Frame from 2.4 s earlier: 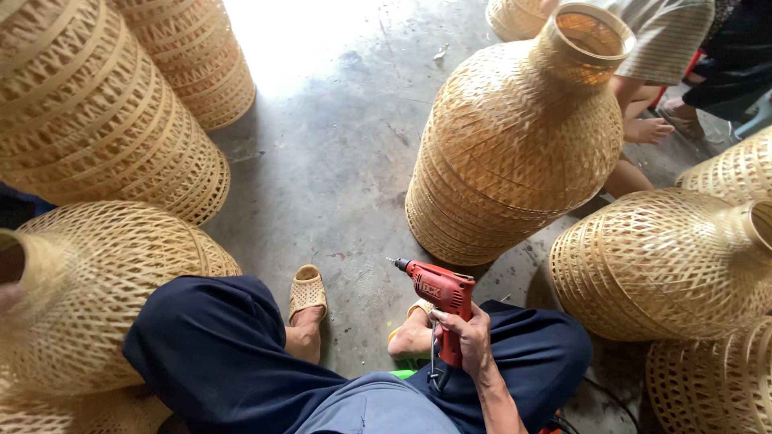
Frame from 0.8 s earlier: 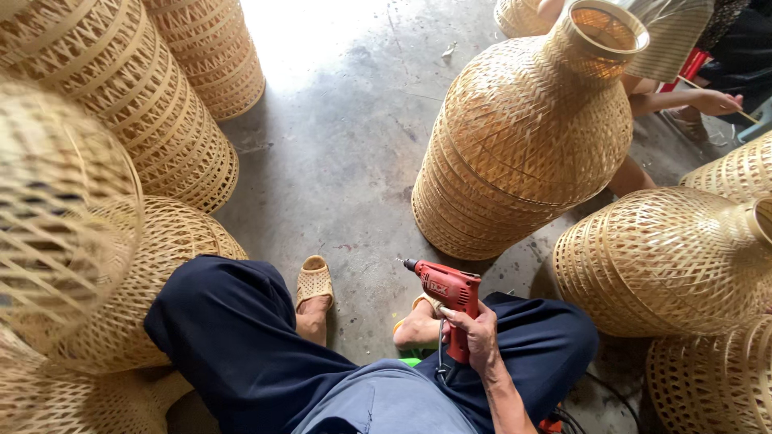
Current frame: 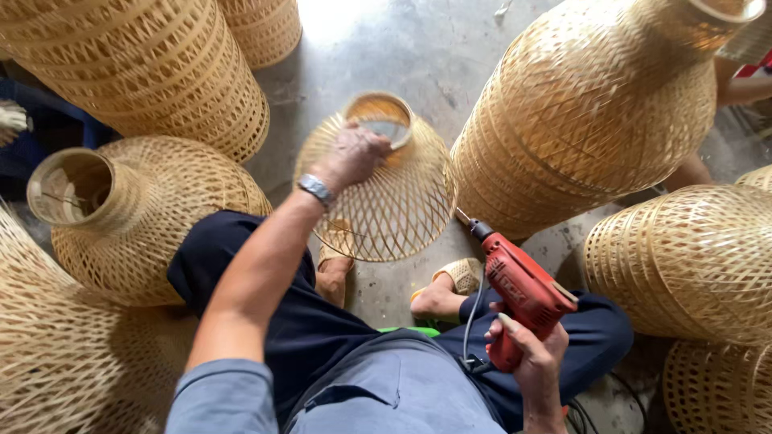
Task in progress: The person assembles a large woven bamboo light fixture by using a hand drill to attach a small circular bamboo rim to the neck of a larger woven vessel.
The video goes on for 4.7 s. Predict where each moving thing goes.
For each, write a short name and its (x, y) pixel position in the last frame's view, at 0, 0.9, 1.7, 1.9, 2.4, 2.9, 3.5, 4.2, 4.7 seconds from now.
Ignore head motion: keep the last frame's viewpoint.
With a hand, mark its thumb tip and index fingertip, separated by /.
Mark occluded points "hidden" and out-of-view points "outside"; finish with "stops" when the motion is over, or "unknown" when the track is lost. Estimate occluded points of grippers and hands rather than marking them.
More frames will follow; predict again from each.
red electric drill: (521, 289) (479, 268) (450, 253) (452, 256) (445, 252) (442, 250) (432, 247) (446, 253) (443, 251)
woven bamboo lampshade: (376, 183) (402, 241) (408, 234) (409, 235) (408, 236) stops
left hand: (375, 151)/(380, 151) (407, 202)/(399, 196) (404, 191)/(402, 188) (405, 191)/(401, 189) (406, 191)/(400, 188) (407, 192)/(400, 189) (409, 193)/(400, 192) (402, 191)/(394, 189) (402, 193)/(394, 190)
right hand: (511, 320)/(513, 294) (470, 303)/(481, 278) (441, 281)/(462, 251) (442, 283)/(464, 252) (436, 280)/(457, 249) (432, 275)/(451, 244) (428, 273)/(448, 241) (437, 281)/(455, 250) (432, 277)/(452, 248)

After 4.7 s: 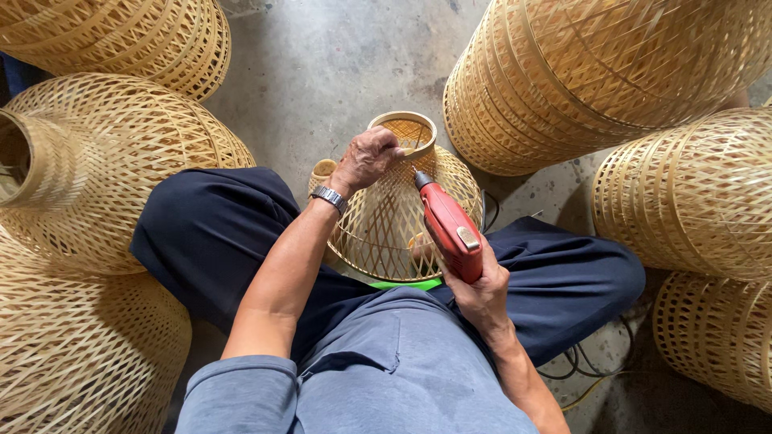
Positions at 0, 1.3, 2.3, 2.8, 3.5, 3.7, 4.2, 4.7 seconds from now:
red electric drill: (452, 230) (501, 252) (474, 238) (467, 240) (454, 237) (452, 238) (447, 235) (447, 234)
left hand: (402, 154)/(393, 150) (452, 138)/(413, 138) (410, 152)/(401, 154) (404, 158)/(399, 161) (406, 158)/(395, 158) stops
right hand: (439, 260)/(463, 227) (479, 285)/(497, 269) (457, 270)/(477, 247) (452, 272)/(474, 242) (441, 269)/(464, 235) (441, 268)/(465, 234) (437, 262)/(462, 230) (438, 262)/(463, 230)

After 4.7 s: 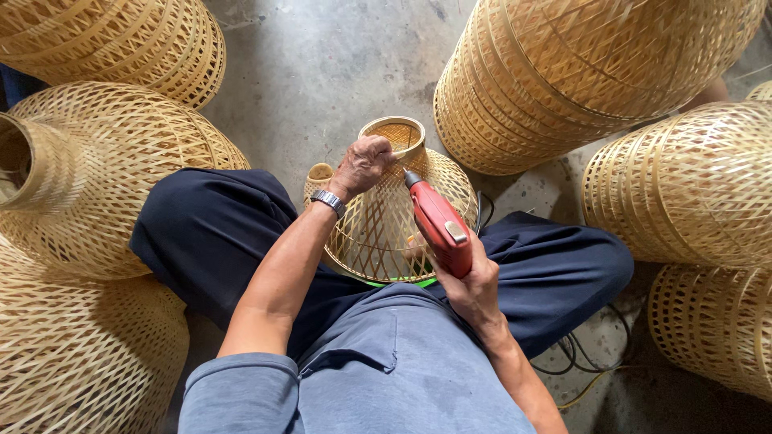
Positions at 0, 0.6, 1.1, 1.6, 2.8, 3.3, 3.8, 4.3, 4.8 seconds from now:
red electric drill: (440, 228) (437, 229) (449, 240) (448, 230) (493, 236) (488, 240) (476, 239) (473, 239) (461, 237)
woven bamboo lampshade: (397, 206) (396, 207) (397, 208) (397, 207) (398, 207) (409, 181) (400, 206) stops
left hand: (394, 157)/(385, 156) (394, 156)/(384, 158) (395, 157)/(384, 157) (395, 161)/(384, 158) (431, 144)/(398, 151) (394, 157)/(399, 150) (406, 165)/(406, 156) (401, 167)/(397, 164) (400, 163)/(394, 162)
right hand: (433, 256)/(456, 223) (431, 256)/(451, 223) (439, 269)/(464, 236) (439, 259)/(461, 226) (474, 272)/(491, 255) (470, 273)/(489, 251) (460, 272)/(479, 250) (459, 272)/(482, 242) (449, 269)/(471, 237)

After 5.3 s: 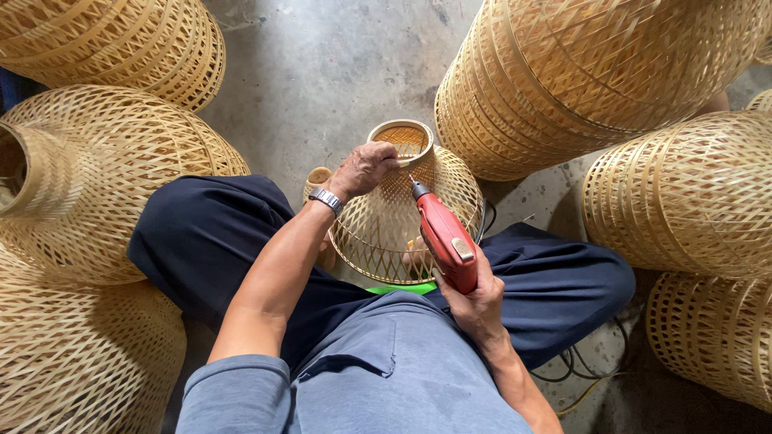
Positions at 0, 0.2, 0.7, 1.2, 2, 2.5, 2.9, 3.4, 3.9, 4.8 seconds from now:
red electric drill: (448, 241) (446, 240) (439, 239) (432, 234) (450, 232) (447, 229) (445, 225) (505, 252) (509, 257) (496, 262)
woven bamboo lampshade: (404, 207) (405, 208) (405, 209) (408, 207) (400, 205) (400, 206) (403, 204) (389, 194) (337, 117) hidden
left hand: (398, 164)/(391, 163) (398, 164)/(392, 163) (399, 164)/(392, 164) (399, 164)/(391, 164) (397, 162)/(389, 160) (395, 161)/(389, 161) (395, 162)/(389, 162) (394, 169)/(382, 160) (383, 92)/(379, 84) unknown
right hand: (437, 273)/(462, 238) (436, 270)/(460, 235) (431, 266)/(456, 233) (426, 266)/(450, 230) (440, 262)/(463, 230) (438, 258)/(461, 225) (435, 255)/(456, 221) (487, 282)/(497, 267) (494, 286)/(498, 277) (491, 286)/(490, 269)

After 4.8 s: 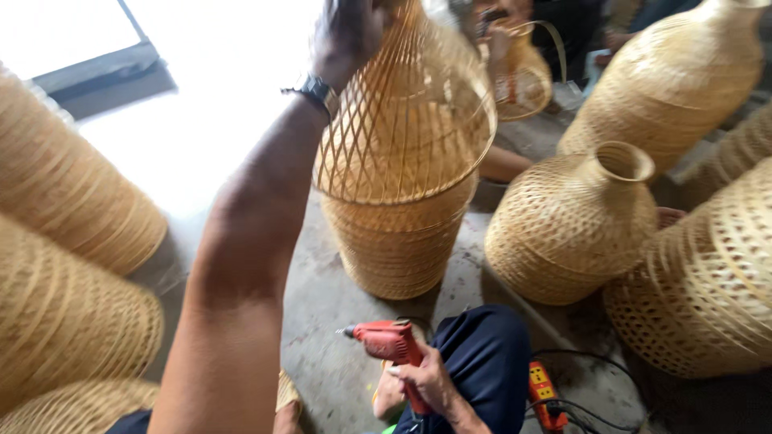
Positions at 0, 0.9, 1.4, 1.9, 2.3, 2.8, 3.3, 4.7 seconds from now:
red electric drill: (391, 344) (392, 340) (388, 335) (384, 323) (381, 320) (384, 320) (393, 331) (364, 341)
woven bamboo lampshade: hidden (400, 127) (310, 195) stops
woven bamboo lampshade: (78, 410) (78, 410) (78, 410) outside outside outside outside (249, 367)
right hand: (395, 368)/(391, 352) (393, 362)/(388, 348) (391, 359)/(390, 354) (383, 351)/(377, 339) (368, 342)/(362, 325) (370, 340)/(367, 322) (396, 351)/(394, 338) (366, 376)/(368, 356)

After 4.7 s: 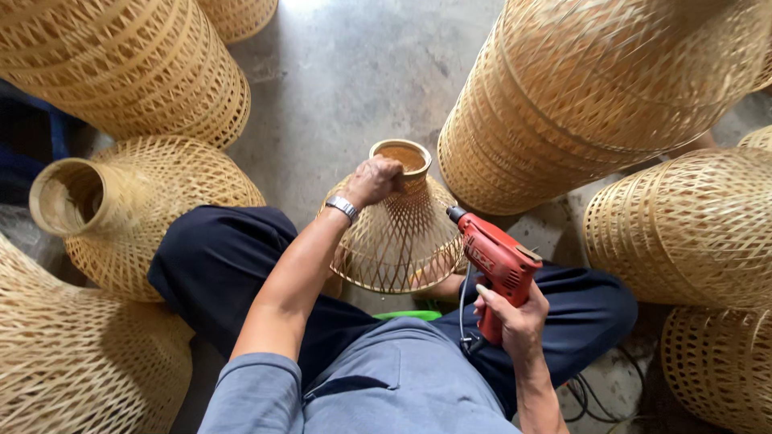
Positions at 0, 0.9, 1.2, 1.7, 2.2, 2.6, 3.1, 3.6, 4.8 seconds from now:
red electric drill: (497, 259) (466, 253) (461, 253) (478, 255) (483, 256) (481, 253) (487, 255) (494, 254) (451, 241)
woven bamboo lampshade: (396, 223) (396, 228) (391, 231) (404, 230) (410, 226) stops
left hand: (400, 186)/(396, 183) (387, 178)/(386, 178) (375, 177)/(371, 175) (381, 173)/(386, 170) (407, 172)/(407, 170) stops
right hand: (486, 289)/(491, 273) (455, 293)/(472, 258) (450, 292)/(468, 250) (466, 295)/(483, 257) (472, 290)/(484, 268) (472, 288)/(482, 265) (476, 289)/(489, 264) (477, 290)/(496, 266) (441, 271)/(461, 237)

